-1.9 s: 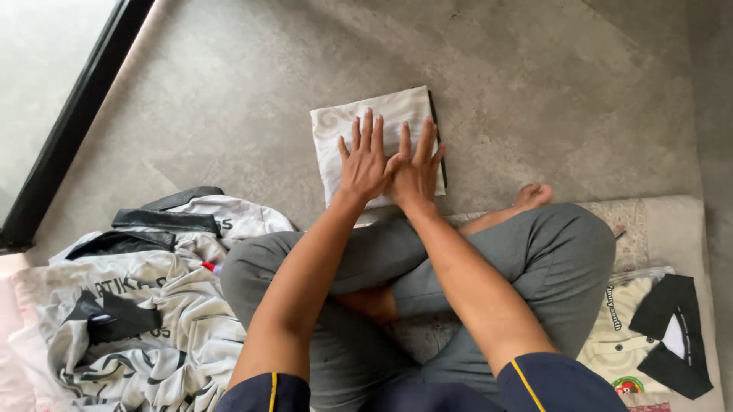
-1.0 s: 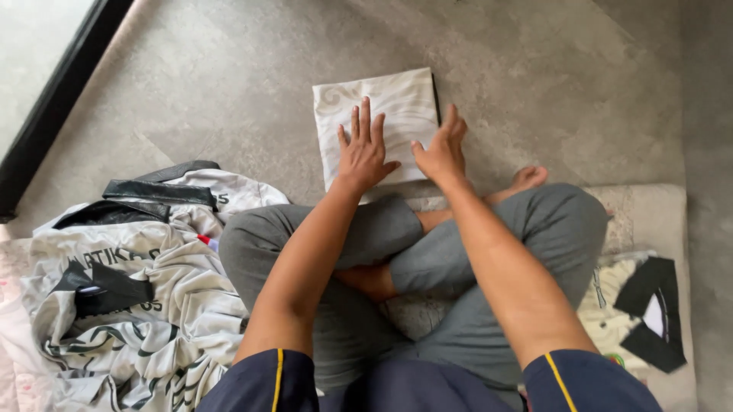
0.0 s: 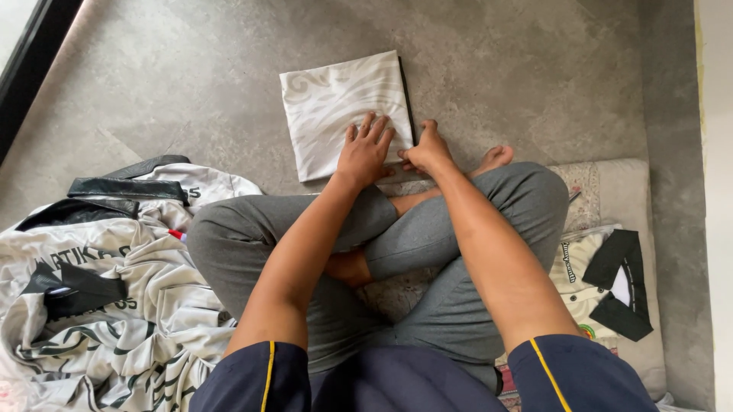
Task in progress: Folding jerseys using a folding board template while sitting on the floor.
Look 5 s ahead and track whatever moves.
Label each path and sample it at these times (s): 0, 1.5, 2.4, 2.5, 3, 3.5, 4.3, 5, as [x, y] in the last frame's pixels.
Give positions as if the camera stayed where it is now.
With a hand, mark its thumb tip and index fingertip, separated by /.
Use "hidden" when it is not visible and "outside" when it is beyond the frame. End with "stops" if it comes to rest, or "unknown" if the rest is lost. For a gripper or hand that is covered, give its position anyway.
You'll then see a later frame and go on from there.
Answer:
folded white polo jersey with black collar: [347, 114] [349, 121] [348, 108] [348, 108] [348, 106] [351, 112] [377, 133] [374, 127]
left hand: [388, 176]/[389, 133] [370, 176]/[381, 168] [341, 128]/[346, 135] [339, 125]/[346, 132] [324, 121]/[334, 120] [315, 124]/[322, 115] [312, 106]/[314, 103] [320, 119]/[308, 110]
right hand: [403, 155]/[423, 128] [422, 117]/[396, 108] [437, 128]/[413, 113] [433, 125]/[418, 110] [434, 128]/[416, 106] [424, 115]/[421, 102] [433, 75]/[435, 79] [418, 113]/[431, 99]

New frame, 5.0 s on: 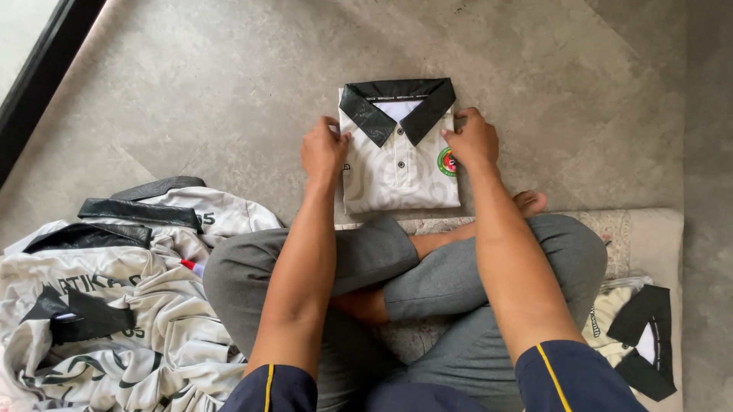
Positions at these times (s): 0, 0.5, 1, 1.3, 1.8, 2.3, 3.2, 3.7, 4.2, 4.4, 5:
folded white polo jersey with black collar: [400, 147] [399, 142] [399, 138] [398, 140] [403, 136] [496, 142] [703, 405] [653, 377] [650, 372] [643, 369] [642, 361]
left hand: [347, 136]/[335, 127] [350, 138]/[337, 132] [354, 122]/[340, 132] [356, 117]/[342, 133] [351, 109]/[362, 118] [415, 109]/[434, 105] [710, 375]/[692, 338] [624, 334]/[616, 307] [611, 327]/[615, 307] [595, 318]/[598, 302] [582, 301]/[592, 284]
right hand: [444, 135]/[457, 121] [447, 129]/[456, 124] [443, 123]/[456, 122] [432, 119]/[446, 121] [447, 110]/[448, 103] [567, 114]/[575, 92] outside outside/[655, 409] [644, 409]/[643, 408] [614, 398]/[635, 406] [598, 398]/outside

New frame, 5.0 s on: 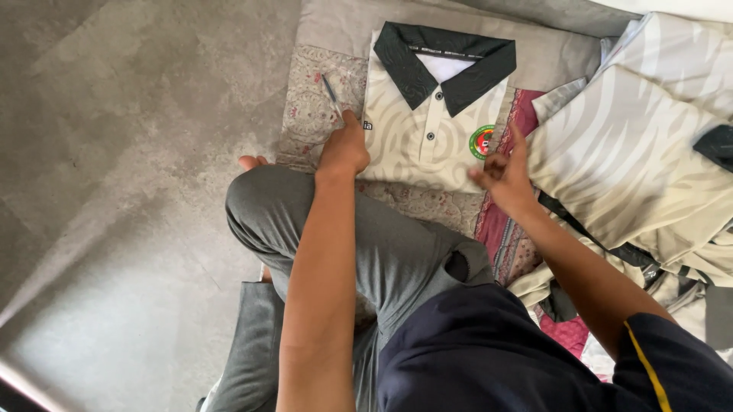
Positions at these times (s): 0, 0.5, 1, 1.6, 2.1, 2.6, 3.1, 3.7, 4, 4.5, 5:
left hand: [356, 148]/[345, 118] [348, 149]/[338, 122] [438, 187]/[415, 139] [440, 209]/[436, 166] [450, 219]/[422, 172] [436, 238]/[412, 192] outside outside outside outside outside
right hand: [471, 172]/[514, 123] [463, 183]/[498, 140] [444, 129]/[445, 93] [404, 96]/[393, 54] [407, 95]/[402, 57] [386, 98]/[375, 68] outside outside outside outside outside

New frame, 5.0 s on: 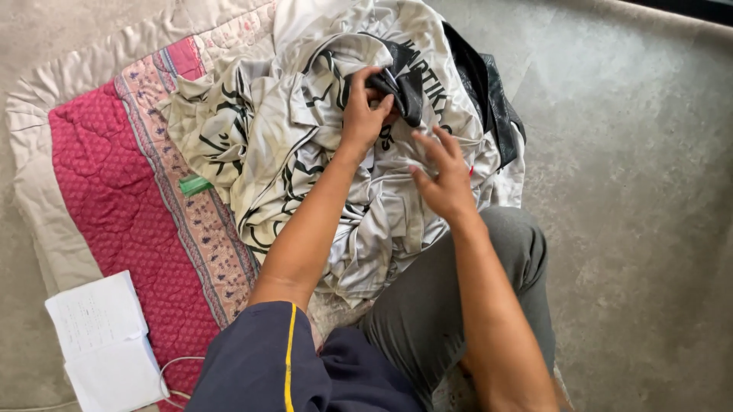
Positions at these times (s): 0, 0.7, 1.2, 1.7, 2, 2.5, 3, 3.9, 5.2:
white KARTIKA 05 jersey with line drawing: [338, 154] [355, 149] [364, 157] [362, 155] [389, 140] [515, 169] [639, 275] [711, 360] outside
left hand: [389, 103]/[378, 70] [363, 77]/[350, 50] [368, 77]/[364, 37] [360, 71]/[361, 70] [404, 26]/[401, 15] [637, 76]/[627, 70] outside [600, 310]/[601, 308] [649, 255]/[657, 244]
right hand: [414, 171]/[415, 133] [401, 177]/[425, 138] [437, 162]/[428, 155] [418, 171]/[424, 168] [463, 161]/[467, 156] [649, 253]/[658, 240] outside outside outside

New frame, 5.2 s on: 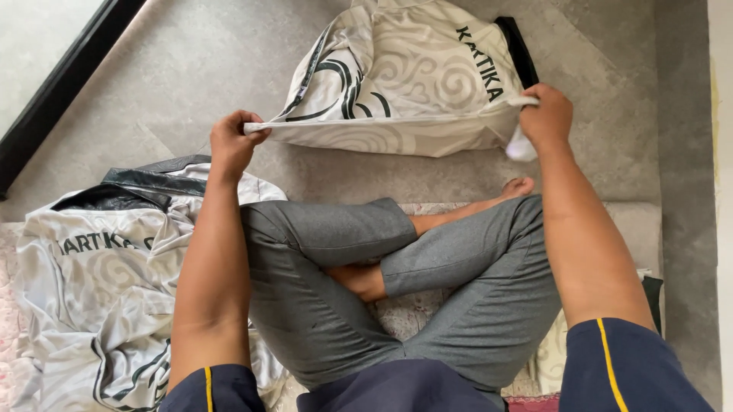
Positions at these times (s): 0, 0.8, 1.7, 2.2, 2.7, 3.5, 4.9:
white KARTIKA 05 jersey with line drawing: [401, 86] [404, 95] [403, 111] [391, 59] [403, 86] [400, 82] [414, 64]
left hand: [270, 133]/[261, 124] [246, 105]/[246, 106] [259, 50]/[251, 37] [280, 19]/outside [320, 135]/[323, 125] [319, 136]/[309, 108] [245, 41]/[239, 37]
right hand: [531, 108]/[523, 99] [530, 91]/[519, 92] [543, 82]/[520, 31] outside [491, 125]/[498, 108] [407, 143]/[417, 126] [600, 62]/[584, 50]

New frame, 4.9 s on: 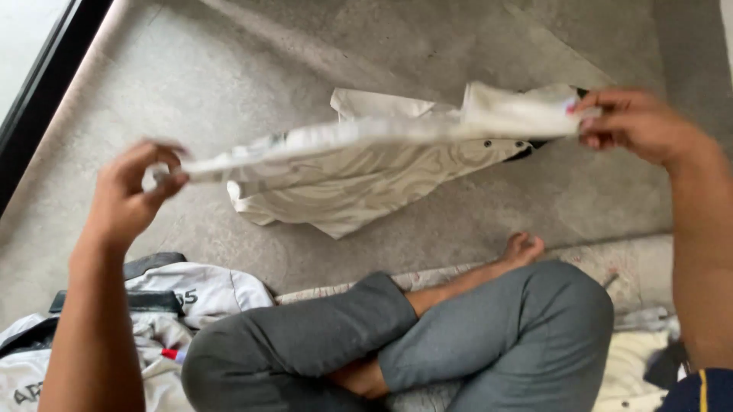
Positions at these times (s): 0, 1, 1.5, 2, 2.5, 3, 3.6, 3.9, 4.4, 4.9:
white KARTIKA 05 jersey with line drawing: [384, 154] [406, 210] [386, 141] [386, 141] [386, 141] [395, 146] [393, 158] [394, 149] [398, 148] [400, 152]
left hand: [188, 178]/[181, 174] [305, 175]/[299, 164] [291, 151]/[274, 119] [302, 188]/[267, 139] [296, 253]/[291, 226] [288, 236]/[288, 235] [306, 270]/[289, 237] [294, 246]/[286, 238] [264, 239]/[267, 228] [247, 241]/[243, 233]
right hand: [592, 124]/[572, 110] [419, 112]/[420, 102] [454, 123]/[467, 68] [437, 140]/[445, 94] [509, 211]/[517, 184] [535, 187]/[550, 170] [530, 208]/[543, 175] [535, 206]/[542, 194] [562, 168]/[560, 164] [583, 151]/[580, 154]

